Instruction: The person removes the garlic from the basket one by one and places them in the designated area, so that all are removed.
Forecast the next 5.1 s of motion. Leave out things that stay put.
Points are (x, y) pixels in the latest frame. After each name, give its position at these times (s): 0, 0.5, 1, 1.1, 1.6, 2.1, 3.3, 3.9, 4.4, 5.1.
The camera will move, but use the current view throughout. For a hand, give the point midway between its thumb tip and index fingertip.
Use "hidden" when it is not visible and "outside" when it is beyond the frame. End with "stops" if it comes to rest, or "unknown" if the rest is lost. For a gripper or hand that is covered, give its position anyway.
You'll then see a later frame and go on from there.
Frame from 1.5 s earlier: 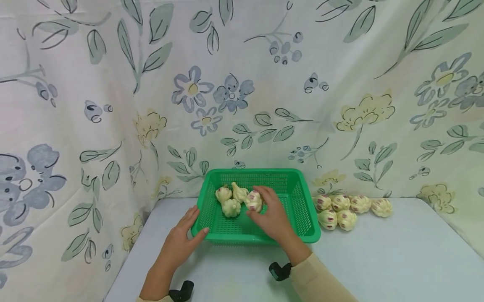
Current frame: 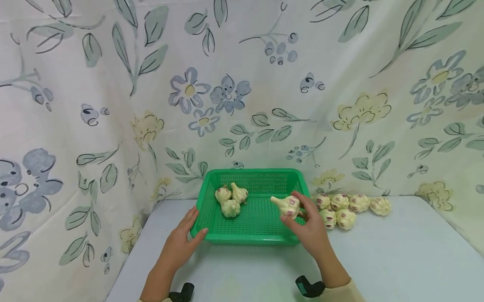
purple-streaked garlic bulb: (290, 206) (314, 202) (351, 199) (356, 199) (369, 203) (376, 213) (369, 221) (368, 221) stops
right hand: (288, 204) (314, 199) (353, 194) (358, 194) (374, 197) (384, 207) (375, 215) (376, 217) (373, 217) (372, 216)

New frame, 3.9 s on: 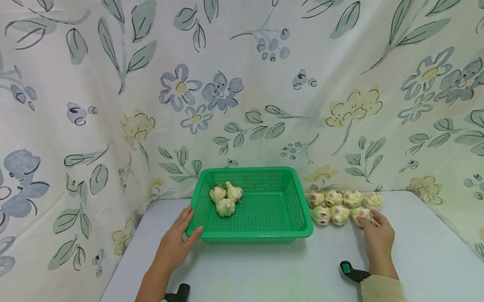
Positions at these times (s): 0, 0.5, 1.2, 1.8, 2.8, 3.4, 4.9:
right hand: (369, 213) (366, 212) (365, 212) (372, 209) (308, 192) (238, 200) (216, 218)

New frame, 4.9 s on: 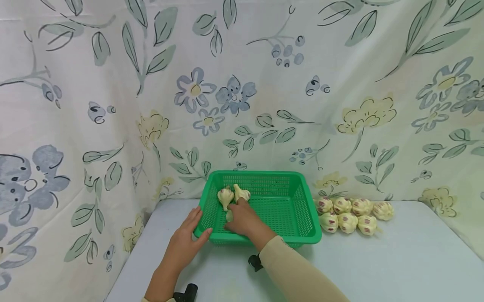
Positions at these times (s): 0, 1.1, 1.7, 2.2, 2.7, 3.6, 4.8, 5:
purple-streaked garlic bulb: (230, 216) (228, 224) (228, 221) (227, 220) (227, 219) (233, 207) (315, 195) (339, 196)
right hand: (224, 219) (223, 226) (222, 221) (220, 221) (219, 222) (221, 211) (312, 193) (337, 193)

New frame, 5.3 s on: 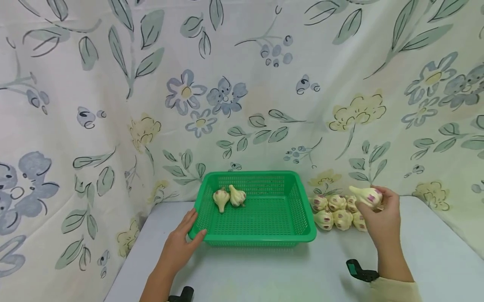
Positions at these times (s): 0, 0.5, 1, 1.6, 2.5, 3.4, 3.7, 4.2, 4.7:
purple-streaked garlic bulb: (370, 198) (395, 207) (400, 223) (389, 225) (381, 221) (380, 220) (380, 220) (377, 222) (377, 222)
right hand: (368, 194) (402, 202) (405, 218) (394, 222) (391, 222) (390, 223) (390, 222) (393, 221) (375, 190)

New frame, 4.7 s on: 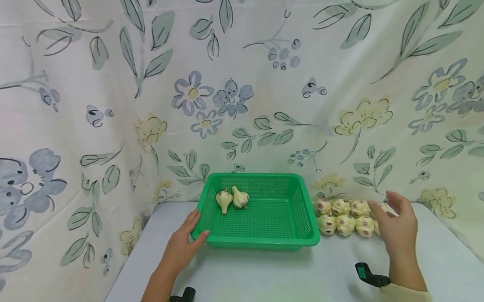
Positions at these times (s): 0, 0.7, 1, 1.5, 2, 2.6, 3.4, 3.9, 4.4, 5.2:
purple-streaked garlic bulb: (240, 199) (240, 199) (240, 199) (237, 198) (241, 200) (242, 203) (245, 205) (254, 191) (288, 181) (347, 212)
right hand: (380, 195) (254, 163) (234, 184) (229, 201) (236, 206) (238, 206) (240, 205) (247, 187) (287, 180) (349, 206)

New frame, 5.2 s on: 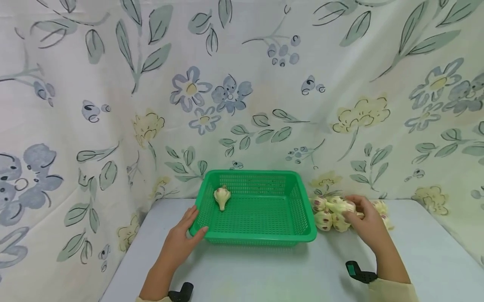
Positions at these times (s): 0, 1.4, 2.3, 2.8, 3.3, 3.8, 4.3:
purple-streaked garlic bulb: (344, 209) (337, 237) stops
right hand: (345, 203) (336, 233) (334, 237) stops

